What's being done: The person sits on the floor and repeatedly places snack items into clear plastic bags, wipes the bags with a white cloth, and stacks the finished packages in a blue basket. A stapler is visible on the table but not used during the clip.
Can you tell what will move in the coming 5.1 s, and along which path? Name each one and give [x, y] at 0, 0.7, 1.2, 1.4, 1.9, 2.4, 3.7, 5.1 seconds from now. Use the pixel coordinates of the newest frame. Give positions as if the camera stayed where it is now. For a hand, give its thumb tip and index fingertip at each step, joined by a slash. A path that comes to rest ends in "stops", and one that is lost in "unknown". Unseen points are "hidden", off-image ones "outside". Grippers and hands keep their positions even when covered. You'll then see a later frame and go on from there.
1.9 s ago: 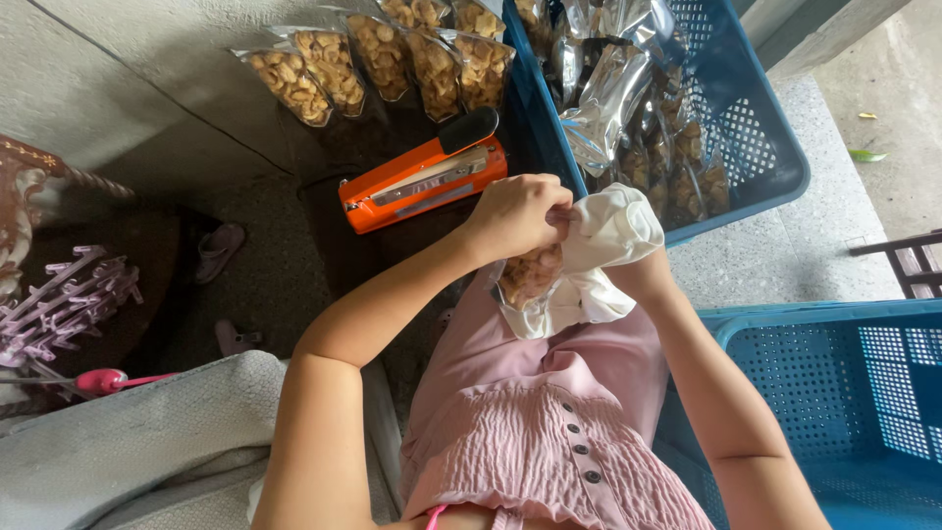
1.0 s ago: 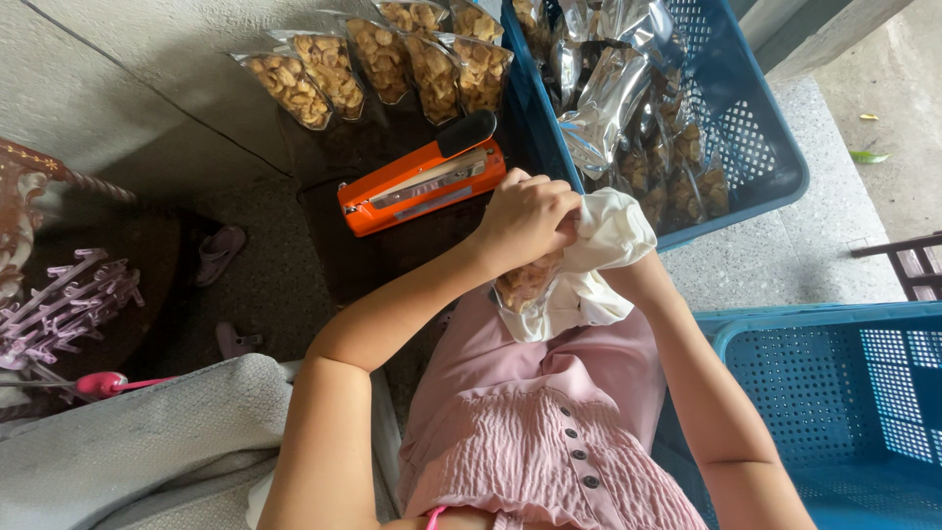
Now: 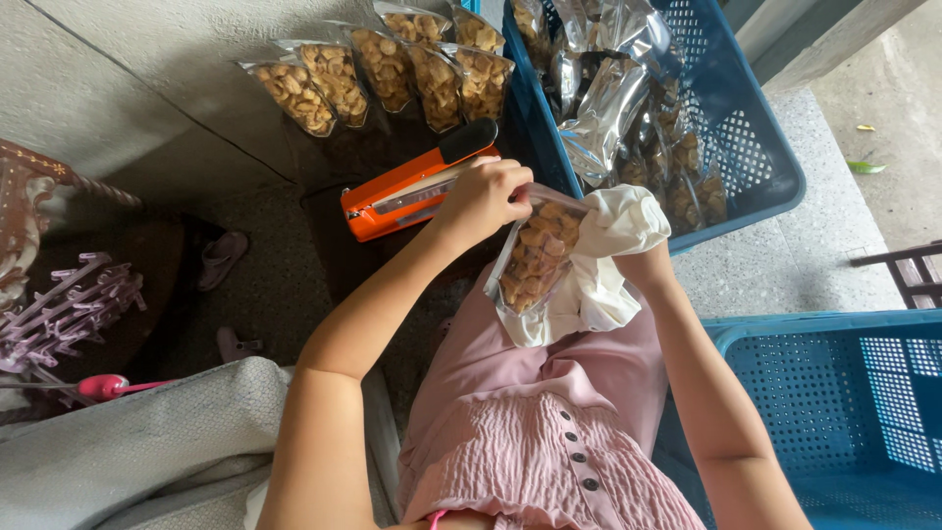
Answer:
clear and silver snack pouch: [539, 253] [537, 201] [539, 218] [532, 216] [545, 263] [536, 285] [518, 209] [551, 185]
white cloth: [606, 256] [581, 259] [565, 216] [567, 225] [606, 233] [609, 248] [567, 237] [554, 276]
left hand: [524, 198]/[513, 196] [548, 229]/[519, 177] [516, 259]/[543, 222] [506, 248]/[535, 215] [558, 321]/[546, 236] [541, 324]/[546, 270] [530, 246]/[503, 206] [496, 220]/[557, 203]
right hand: [594, 219]/[592, 205] [568, 254]/[566, 234] [520, 243]/[531, 210] [524, 242]/[537, 223] [591, 230]/[578, 208] [578, 262]/[576, 221] [529, 247]/[531, 242] [509, 288]/[527, 237]

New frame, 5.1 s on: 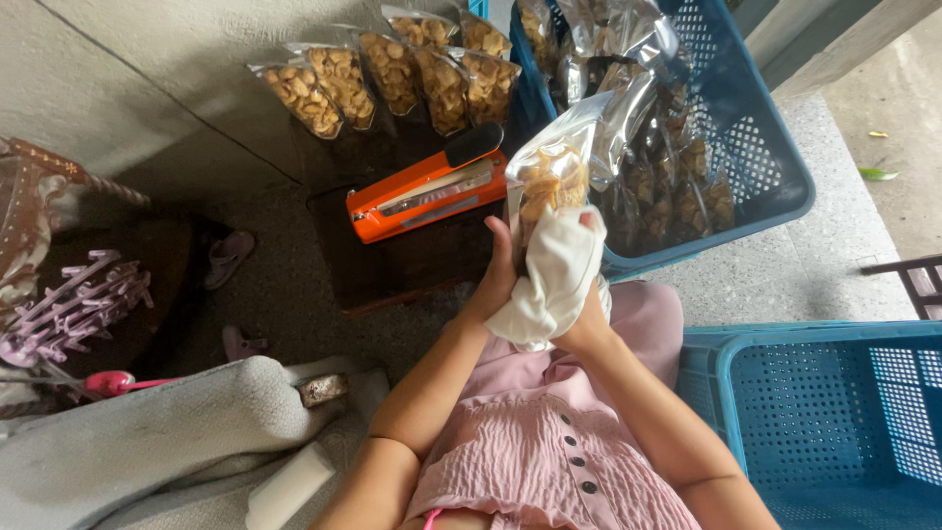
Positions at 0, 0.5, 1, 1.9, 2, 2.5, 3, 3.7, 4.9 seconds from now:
clear and silver snack pouch: [551, 188] [535, 183] [530, 179] [544, 175] [534, 167] [413, 128] [399, 109] [416, 114] [408, 108]
white cloth: [553, 280] [552, 221] [549, 223] [560, 240] [554, 256] [540, 299] [557, 296] [557, 296] [590, 273]
left hand: [495, 223]/[556, 207] [497, 244]/[536, 232] [494, 224]/[532, 211] [521, 210]/[533, 179] [521, 198]/[521, 160] [422, 163]/[417, 122] [390, 125]/[382, 98] [399, 117]/[392, 91] [634, 221]/[632, 208]
right hand: [507, 290]/[526, 240] [487, 252]/[530, 197] [499, 222]/[525, 173] [517, 230]/[533, 210] [511, 247]/[519, 227] [532, 299]/[536, 276] [526, 219]/[546, 204] [418, 72]/[416, 66] [618, 290]/[621, 268]

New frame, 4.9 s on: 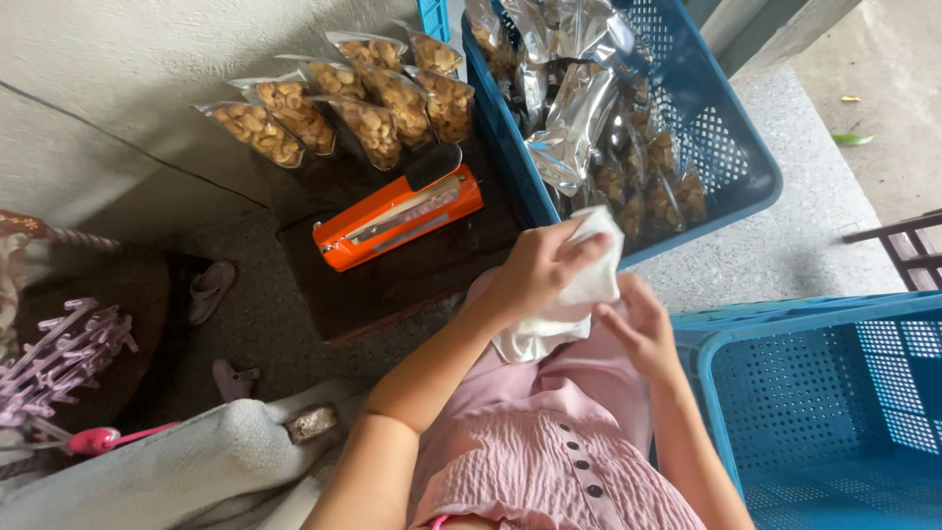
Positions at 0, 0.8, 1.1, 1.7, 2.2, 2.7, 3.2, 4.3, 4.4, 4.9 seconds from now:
white cloth: [571, 289] [612, 262] [596, 260] [663, 282] [599, 304] [631, 276] [605, 290] [596, 289] [601, 290] [593, 294]
clear and silver snack pouch: [574, 124] [574, 124] [601, 115] [658, 230] [561, 257] [565, 259] [567, 278] [562, 255] [562, 265] [566, 237]
left hand: [604, 246]/[602, 230] [564, 146]/[565, 113] [569, 154]/[595, 140] [637, 170]/[652, 158] [596, 190]/[594, 184] [595, 190]/[584, 186] [585, 210]/[596, 206] [593, 189]/[600, 196] [606, 200]/[608, 201] [588, 165]/[588, 175]
right hand: [597, 310]/[599, 286] [715, 213]/[717, 193] [733, 217]/[727, 189] [762, 223]/[739, 196] [642, 233]/[648, 217] [686, 214]/[679, 210] [620, 225]/[623, 212] [623, 236]/[620, 219] [607, 229]/[607, 206] [637, 244]/[636, 227]

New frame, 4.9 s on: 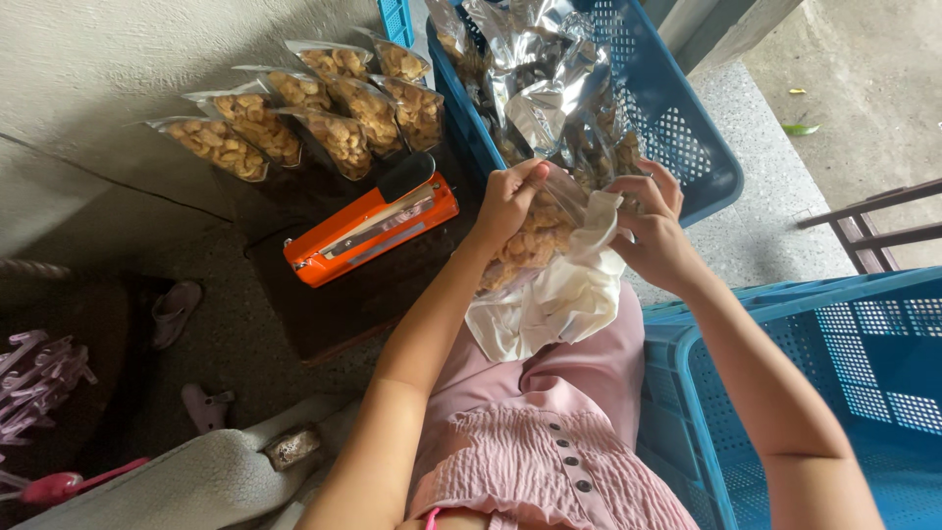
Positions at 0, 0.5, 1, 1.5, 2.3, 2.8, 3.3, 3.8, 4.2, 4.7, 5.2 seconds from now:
clear and silver snack pouch: [533, 238] [537, 254] [535, 248] [532, 246] [534, 251] [521, 263] [525, 262] [520, 269] [524, 265] [526, 260] [532, 251]
left hand: [548, 167]/[550, 176] [565, 188]/[586, 202] [548, 180]/[570, 192] [544, 188]/[561, 198] [528, 216]/[537, 200] [549, 225]/[547, 213] [547, 231]/[547, 211] [566, 230]/[552, 212] [548, 229]/[543, 214] [536, 218]/[531, 206] [516, 206]/[511, 193]
right hand: [602, 241]/[599, 224] [577, 228]/[579, 198] [581, 236]/[583, 199] [595, 252]/[585, 214] [620, 245]/[604, 205] [571, 231]/[572, 218] [578, 230]/[582, 216] [569, 228]/[563, 214] [564, 229]/[566, 216] [562, 219]/[570, 211] [578, 216]/[582, 211]

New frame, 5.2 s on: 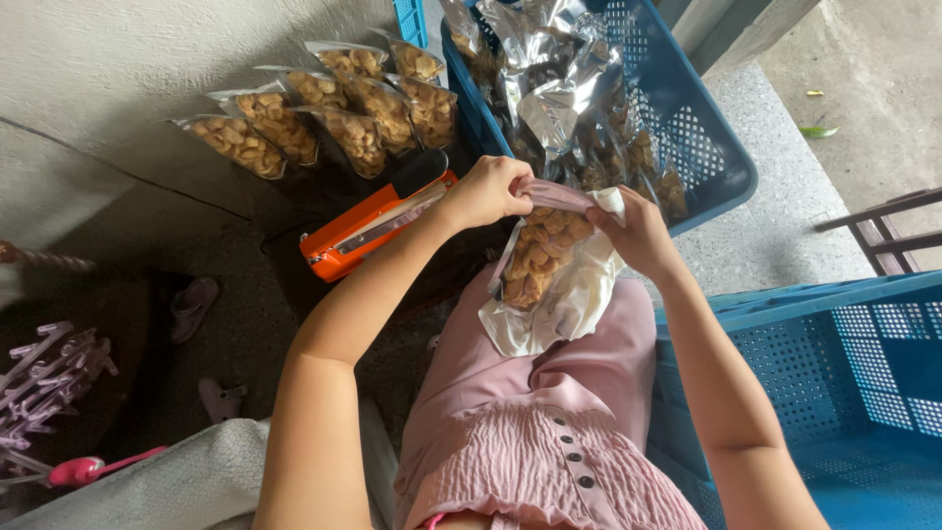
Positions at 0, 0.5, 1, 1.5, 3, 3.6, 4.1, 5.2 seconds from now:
white cloth: [577, 291] [572, 299] [574, 295] [540, 287] [579, 280] [576, 281] [561, 240] [556, 229]
clear and silver snack pouch: [543, 247] [546, 258] [545, 241] [536, 228] [555, 254] [547, 243] [540, 240] [542, 230]
left hand: [528, 202]/[523, 190] [548, 208]/[548, 197] [540, 184]/[534, 153] [513, 210]/[532, 194] [549, 262]/[555, 212] [537, 228]/[546, 193] [497, 221]/[546, 209] [519, 235]/[528, 198]
right hand: [590, 214]/[594, 208] [560, 213]/[563, 198] [598, 209]/[621, 212] [571, 249]/[562, 210] [567, 176]/[560, 139] [586, 196]/[592, 161] [563, 250]/[579, 216] [554, 219]/[579, 185]

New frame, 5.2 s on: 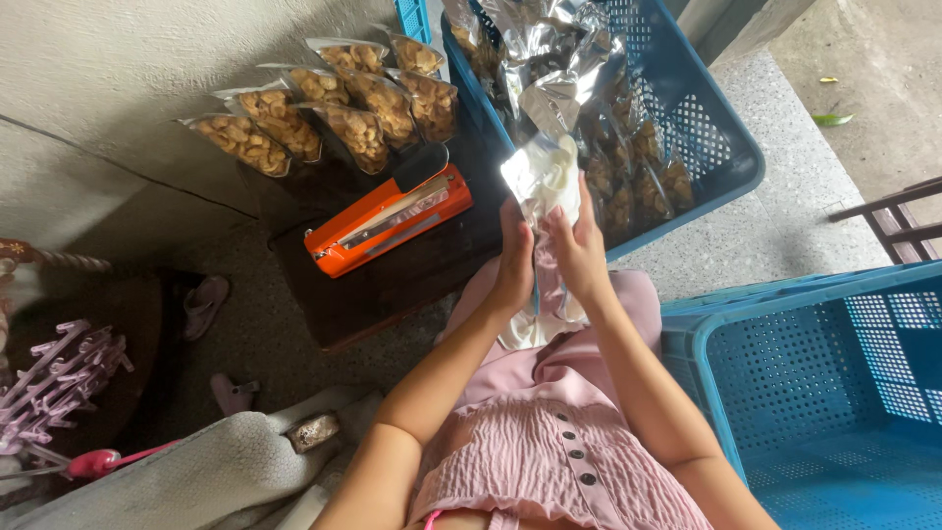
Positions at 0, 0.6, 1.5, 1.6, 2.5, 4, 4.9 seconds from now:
white cloth: [556, 221] [548, 229] [555, 275] [558, 276] [537, 296] stops
clear and silver snack pouch: [542, 221] [536, 211] [518, 173] [527, 177] [539, 192] [517, 177] [517, 172]
left hand: [518, 226]/[528, 190] [501, 202]/[535, 176] [472, 164]/[506, 149] [483, 162]/[506, 151] [479, 171]/[548, 168] [490, 195]/[502, 158] [501, 175]/[489, 150]
right hand: [554, 210]/[580, 176] [550, 221]/[580, 161] [597, 238]/[570, 226] [596, 244]/[566, 231] [547, 335]/[524, 269] [523, 243]/[569, 193] [537, 270]/[578, 230]

